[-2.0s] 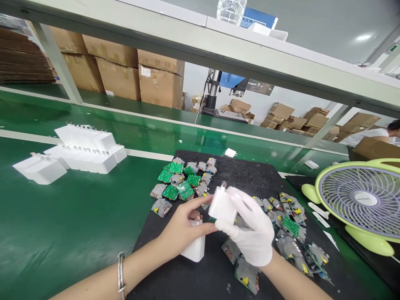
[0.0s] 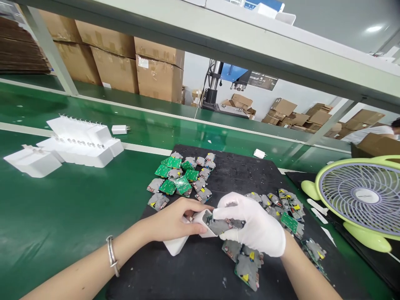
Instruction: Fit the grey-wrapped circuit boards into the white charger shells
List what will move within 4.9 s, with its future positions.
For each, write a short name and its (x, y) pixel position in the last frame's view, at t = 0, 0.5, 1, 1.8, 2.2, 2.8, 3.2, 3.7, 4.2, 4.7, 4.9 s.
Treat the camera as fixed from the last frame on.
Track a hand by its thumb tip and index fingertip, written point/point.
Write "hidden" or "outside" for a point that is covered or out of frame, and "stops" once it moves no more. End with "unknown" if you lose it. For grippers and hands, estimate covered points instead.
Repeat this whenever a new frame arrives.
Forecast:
white charger shell: (204, 223) (204, 231) (205, 235) (208, 239) (212, 218) (213, 212) (211, 211) (212, 209) (205, 198) stops
white charger shell: (176, 245) (173, 248) (171, 250) (172, 251) (191, 237) (188, 252) (190, 253) (191, 252) (175, 220) (162, 192) (161, 191)
grey-wrapped circuit board: (219, 224) (217, 228) (216, 232) (209, 240) (212, 217) (208, 223) (207, 222) (206, 217) hidden hidden hidden
left hand: (207, 230)/(218, 213) (208, 237)/(220, 223) (207, 239)/(214, 230) (206, 252)/(213, 242) (206, 224)/(219, 208) (213, 231)/(211, 193) (216, 233)/(210, 196) (217, 229)/(212, 197) (191, 202)/(207, 195) (197, 207)/(204, 207) (196, 205)/(203, 206)
right hand: (222, 231)/(211, 217) (219, 237)/(206, 223) (220, 238)/(204, 227) (220, 231)/(208, 221) (210, 216)/(201, 207) (210, 225)/(209, 199) (209, 227)/(208, 198) (208, 220)/(207, 203) (215, 199)/(205, 190) (204, 206)/(198, 192) (204, 209)/(197, 196)

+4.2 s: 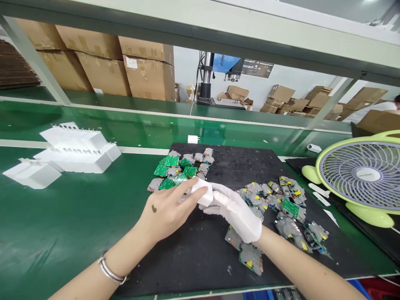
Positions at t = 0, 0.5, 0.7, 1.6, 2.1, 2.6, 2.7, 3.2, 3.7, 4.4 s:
white charger shell: (203, 193) (201, 193) (202, 194) (207, 192) (207, 192) (210, 205) (210, 205) (204, 191) stops
white charger shell: (175, 217) (159, 191) (158, 190) (185, 226) (185, 227) (186, 230) (186, 230) hidden hidden hidden
grey-wrapped circuit board: hidden hidden hidden (209, 185) (208, 184) (213, 206) (213, 206) hidden hidden hidden
left hand: (190, 197)/(204, 189) (195, 202)/(202, 201) (194, 200)/(201, 200) (206, 203)/(207, 186) (207, 203)/(207, 187) (205, 211)/(213, 193) (205, 210)/(213, 193) (191, 193)/(201, 188) (194, 197)/(202, 189) (194, 198)/(203, 189)
right hand: (212, 192)/(202, 185) (202, 200)/(196, 187) (203, 203)/(195, 191) (208, 200)/(200, 190) (208, 200)/(200, 193) (216, 203)/(205, 188) (216, 203)/(205, 190) (214, 190)/(214, 189) (211, 197)/(211, 192) (210, 196)/(210, 193)

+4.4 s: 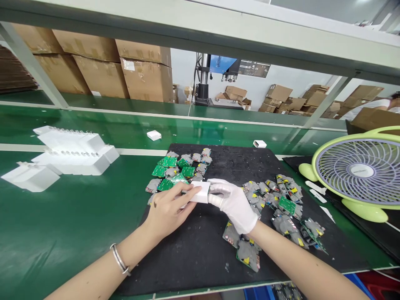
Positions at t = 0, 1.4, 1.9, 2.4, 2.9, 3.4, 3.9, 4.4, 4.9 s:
white charger shell: (200, 193) (200, 215) (195, 212) (190, 211) stops
white charger shell: hidden (173, 229) (167, 224) (171, 212) (182, 198) (186, 201) (186, 199) (189, 201) (197, 217)
grey-wrapped circuit board: hidden (209, 207) (209, 205) (215, 195) (200, 201) (196, 210) (196, 209) (195, 209) (201, 223)
left hand: (191, 197)/(200, 189) (201, 208)/(209, 207) (198, 207)/(205, 202) (184, 188)/(193, 189) (181, 177)/(186, 182) (179, 178)/(185, 184) (179, 178)/(186, 185) (183, 180)/(188, 188) (196, 189)/(193, 185)
right hand: (206, 196)/(207, 192) (212, 220)/(207, 222) (221, 207)/(216, 211) (225, 197)/(218, 198) (214, 208)/(210, 204) (208, 218)/(204, 218) (206, 217)/(200, 217) (203, 217)/(199, 213) (192, 234)/(188, 207)

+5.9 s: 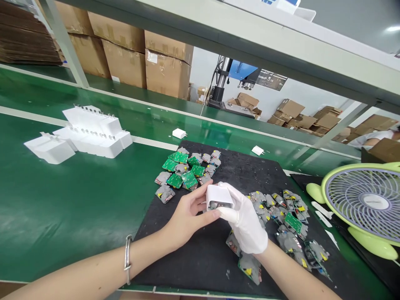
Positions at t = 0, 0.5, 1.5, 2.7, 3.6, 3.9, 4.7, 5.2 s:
white charger shell: (219, 198) (222, 201) (215, 198) (219, 195) (221, 194) (222, 199) (216, 206) (215, 204)
grey-wrapped circuit board: (220, 206) (223, 208) (216, 190) (221, 200) (220, 201) (220, 210) (213, 217) (213, 215)
left hand: (220, 212)/(215, 181) (218, 208)/(220, 187) (210, 187)/(214, 212) (216, 202)/(213, 179) (217, 203)/(215, 185) (225, 226)/(222, 187) (225, 227)/(214, 180) (224, 220)/(219, 193)
right hand: (216, 210)/(218, 186) (215, 211)/(219, 188) (226, 186)/(207, 204) (219, 200)/(216, 187) (220, 200)/(223, 180) (220, 207)/(224, 183) (214, 217)/(217, 186) (213, 214)/(217, 188)

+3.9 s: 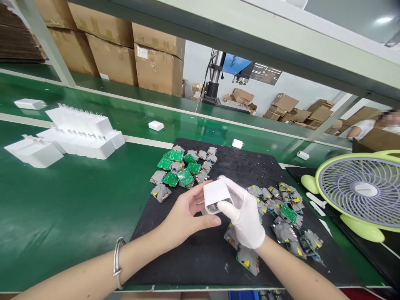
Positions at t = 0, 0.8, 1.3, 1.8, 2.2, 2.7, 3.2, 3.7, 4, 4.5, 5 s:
white charger shell: (217, 195) (211, 202) (211, 200) (213, 192) (207, 183) (207, 187) (206, 184) (207, 185) (208, 186) (209, 187) (201, 188)
grey-wrapped circuit board: (216, 206) (209, 213) (208, 212) (215, 201) (212, 195) (209, 189) (209, 176) (209, 177) (209, 181) (210, 184) (202, 187)
left hand: (221, 221)/(218, 183) (221, 222)/(209, 176) (220, 216)/(214, 189) (212, 206)/(213, 179) (199, 197)/(216, 191) (209, 199)/(202, 172) (210, 191)/(209, 185) (211, 194)/(210, 188) (212, 197)/(211, 187) (213, 199)/(212, 185) (213, 197)/(207, 185)
right hand: (216, 203)/(219, 178) (210, 213)/(212, 182) (209, 211)/(212, 184) (224, 194)/(214, 172) (232, 199)/(217, 171) (222, 194)/(211, 174) (211, 195)/(206, 186) (214, 194)/(206, 186) (214, 197)/(208, 188) (215, 197)/(209, 188) (217, 203)/(211, 187)

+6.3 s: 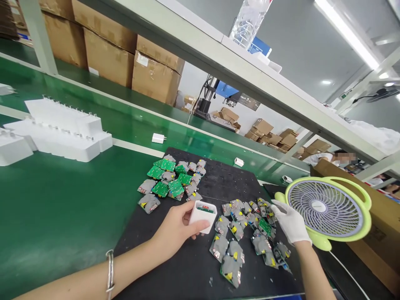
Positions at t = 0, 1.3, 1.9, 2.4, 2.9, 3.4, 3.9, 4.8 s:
white charger shell: (203, 217) (201, 217) (202, 217) (191, 210) (191, 206) (194, 211) (193, 215) (191, 210)
grey-wrapped circuit board: (205, 209) (205, 209) (205, 210) (204, 211) (202, 212) (201, 213) (198, 218) hidden
left hand: (208, 221)/(209, 211) (210, 223)/(206, 220) (210, 224)/(206, 219) (193, 212)/(203, 199) (191, 207)/(203, 197) (192, 213)/(207, 201) (193, 213)/(208, 202) (190, 211)/(202, 203)
right hand: (271, 206)/(270, 203) (212, 219)/(204, 204) (210, 221)/(201, 207) (201, 209)/(196, 204) (198, 208)/(193, 202) (198, 226)/(199, 210) (194, 225)/(197, 205) (197, 210)/(193, 207)

